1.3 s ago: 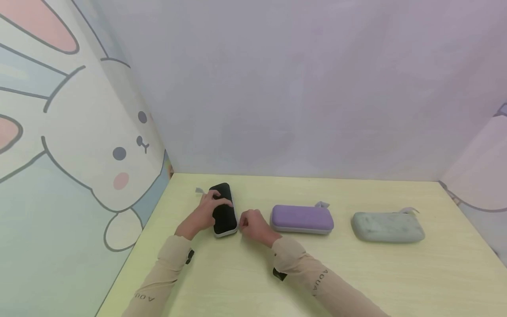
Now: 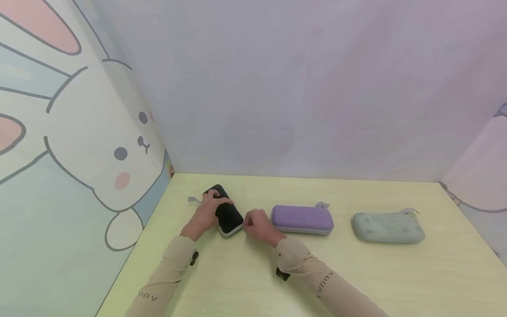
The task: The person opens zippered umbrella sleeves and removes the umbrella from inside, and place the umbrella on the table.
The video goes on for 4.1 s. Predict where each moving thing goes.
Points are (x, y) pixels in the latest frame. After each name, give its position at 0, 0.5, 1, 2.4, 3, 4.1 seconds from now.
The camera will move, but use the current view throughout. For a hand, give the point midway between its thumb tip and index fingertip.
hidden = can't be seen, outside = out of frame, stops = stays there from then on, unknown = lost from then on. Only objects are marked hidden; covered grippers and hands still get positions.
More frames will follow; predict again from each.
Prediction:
left hand: (221, 213) (224, 216) (225, 216) (213, 208) (208, 207) (207, 208)

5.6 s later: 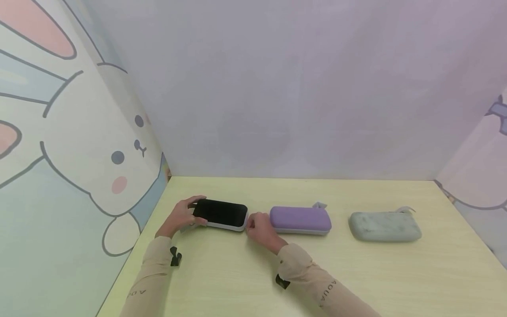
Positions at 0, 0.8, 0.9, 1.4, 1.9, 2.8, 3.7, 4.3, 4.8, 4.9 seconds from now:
right hand: (249, 231) (244, 234) (243, 235) (239, 236) (236, 236) (226, 235) (216, 235) (206, 236) stops

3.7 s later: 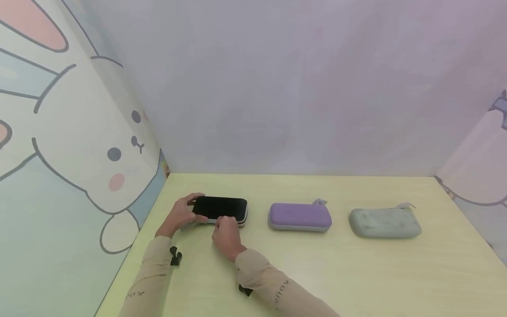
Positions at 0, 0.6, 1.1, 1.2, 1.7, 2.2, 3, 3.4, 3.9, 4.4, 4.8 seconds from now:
black zippered umbrella case: (219, 210) (219, 211) (220, 210) (221, 210) (222, 211) (223, 214) (217, 224) stops
left hand: (204, 209) (203, 209) (203, 209) (205, 209) (206, 212) (204, 214) (196, 230) (194, 253) stops
right hand: (216, 233) (206, 233) (208, 231) (208, 232) (224, 222) (246, 206) (234, 216) stops

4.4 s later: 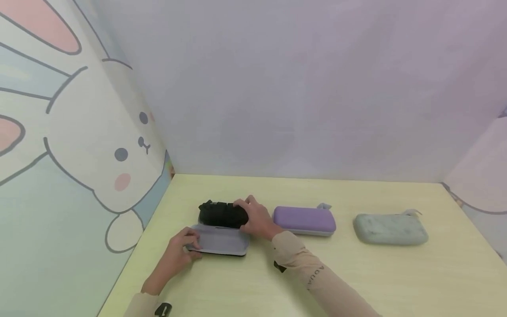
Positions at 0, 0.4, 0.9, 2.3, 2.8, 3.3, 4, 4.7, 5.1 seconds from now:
folded black umbrella: (223, 214) (224, 213) (223, 213) (221, 202) (226, 187) (231, 188) (233, 189) stops
left hand: (197, 258) (198, 256) (197, 255) (198, 253) (198, 253) (199, 252) (199, 252) (208, 238) (222, 222)
right hand: (236, 218) (235, 217) (233, 218) (236, 204) (240, 190) (241, 189) (248, 189) (256, 184) (262, 180)

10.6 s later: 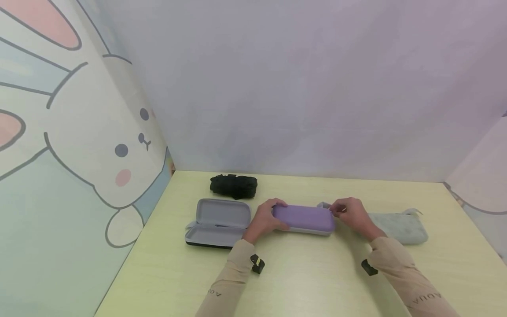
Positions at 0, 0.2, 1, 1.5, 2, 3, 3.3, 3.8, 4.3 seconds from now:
right hand: (335, 216) (336, 216) (337, 218) (338, 220) (340, 222) (341, 227) (340, 227) (341, 230) (341, 235)

